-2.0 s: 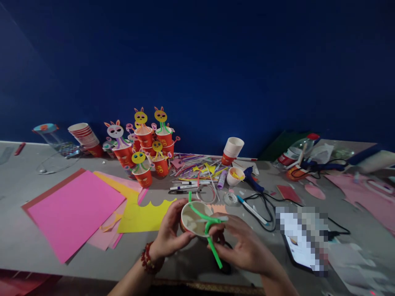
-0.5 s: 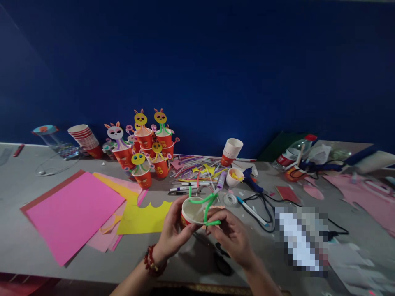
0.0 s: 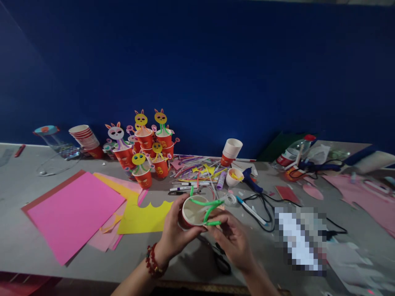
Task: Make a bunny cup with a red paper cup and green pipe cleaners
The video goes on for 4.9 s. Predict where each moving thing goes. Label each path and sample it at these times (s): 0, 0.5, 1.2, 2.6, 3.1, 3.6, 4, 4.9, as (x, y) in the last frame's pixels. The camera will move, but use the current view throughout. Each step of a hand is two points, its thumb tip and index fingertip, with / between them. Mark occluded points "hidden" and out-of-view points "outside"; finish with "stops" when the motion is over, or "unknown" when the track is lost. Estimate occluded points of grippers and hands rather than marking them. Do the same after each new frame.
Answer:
dark blue hot glue gun: (251, 181) (251, 181) (252, 180) (283, 179) (247, 220) (238, 223) stops
left hand: (203, 226)/(188, 197) (200, 225)/(186, 199) (200, 224)/(187, 197) (200, 218)/(187, 195) (201, 219)/(189, 196) (202, 220)/(189, 195) stops
right hand: (211, 225)/(210, 228) (208, 230)/(207, 230) (256, 185)/(256, 183) (275, 186)/(266, 186) (245, 233)/(242, 229) (236, 233)/(237, 226) (234, 234)/(237, 228) (234, 234)/(239, 230)

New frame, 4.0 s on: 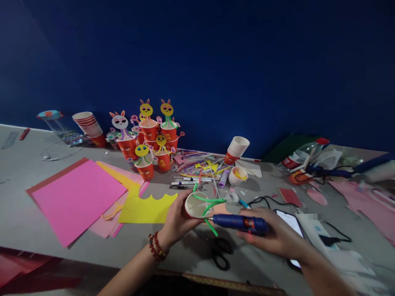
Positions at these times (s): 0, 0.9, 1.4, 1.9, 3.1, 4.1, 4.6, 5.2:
dark blue hot glue gun: (243, 224) (242, 224) (242, 224) (244, 225) hidden (258, 183) stops
left hand: (204, 218)/(194, 192) (204, 218)/(193, 192) (204, 218)/(193, 192) (204, 219)/(194, 193) (200, 217)/(192, 194) (202, 221)/(193, 196) (195, 215)/(185, 193) (195, 215)/(185, 193)
right hand: (237, 234)/(240, 227) (237, 234)/(241, 230) (236, 233)/(245, 234) (237, 233)/(249, 235) unknown

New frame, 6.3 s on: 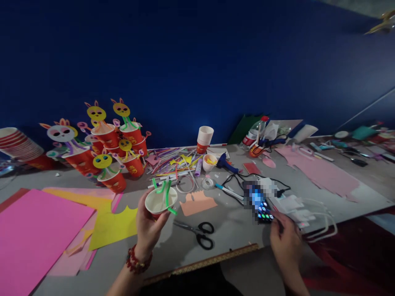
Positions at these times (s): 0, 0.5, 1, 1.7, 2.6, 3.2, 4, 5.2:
red paper cup with green pipe cleaners: (160, 203) (163, 203) (164, 204) (167, 202) (162, 202) (166, 206) (168, 212) (167, 231)
left hand: (168, 207)/(153, 190) (169, 208)/(155, 191) (169, 209)/(155, 192) (171, 207)/(162, 189) (170, 209)/(159, 190) (174, 214)/(166, 193) (166, 213)/(170, 198) (159, 218)/(181, 219)
right hand: (275, 220)/(272, 211) (263, 216)/(261, 209) (187, 201)/(184, 188) unknown

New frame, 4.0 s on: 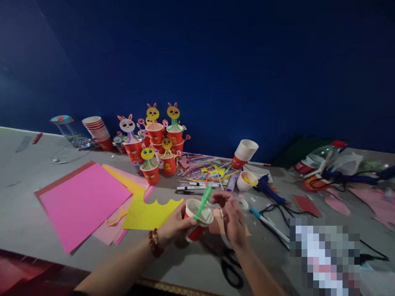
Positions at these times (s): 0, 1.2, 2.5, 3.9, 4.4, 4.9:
red paper cup with green pipe cleaners: (197, 220) (197, 241) (192, 235) (197, 238) stops
left hand: (197, 222)/(201, 206) (189, 224)/(210, 234) (184, 216)/(205, 231) (193, 220)/(207, 229) (193, 220)/(207, 227) (192, 224)/(207, 231)
right hand: (225, 202)/(216, 196) (209, 210)/(210, 210) (213, 218)/(203, 211) (210, 202)/(215, 208) (211, 200)/(217, 208) (213, 205)/(212, 204)

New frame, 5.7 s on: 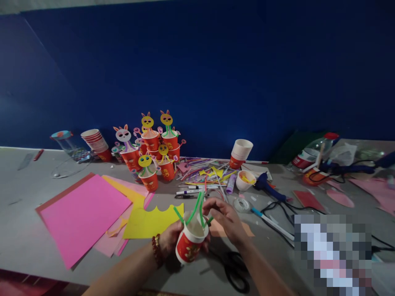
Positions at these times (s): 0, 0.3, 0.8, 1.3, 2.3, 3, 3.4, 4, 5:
red paper cup with green pipe cleaners: (192, 240) (190, 238) (190, 236) (196, 219) (198, 207) (195, 208) (195, 208) (194, 208) (199, 217)
left hand: (182, 223)/(206, 233) (179, 222)/(201, 233) (180, 220)/(204, 224) (186, 208)/(195, 207) (190, 213)/(187, 196) (186, 213)/(185, 196) (187, 212)/(184, 194) (194, 214)/(185, 194) (201, 226)/(192, 201)
right hand: (209, 208)/(204, 208) (211, 222)/(200, 206) (199, 244)/(191, 207) (200, 223)/(198, 199) (199, 215)/(203, 191) (206, 216)/(201, 196) (204, 216)/(200, 196) (202, 217)/(198, 195) (213, 197)/(214, 199)

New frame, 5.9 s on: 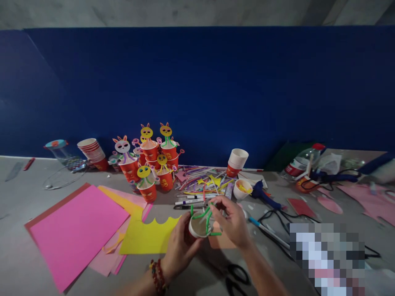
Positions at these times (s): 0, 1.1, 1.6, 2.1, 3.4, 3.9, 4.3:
left hand: (199, 239)/(190, 214) (196, 232)/(188, 210) (198, 234)/(189, 212) (197, 232)/(188, 211) (197, 233)/(190, 213) (196, 231)/(191, 213) (193, 231)/(189, 215)
right hand: (212, 205)/(211, 207) (207, 206)/(206, 206) (204, 204)/(209, 215) (203, 205)/(207, 214) (200, 212)/(201, 217) (198, 212)/(199, 215) (198, 213)/(196, 215)

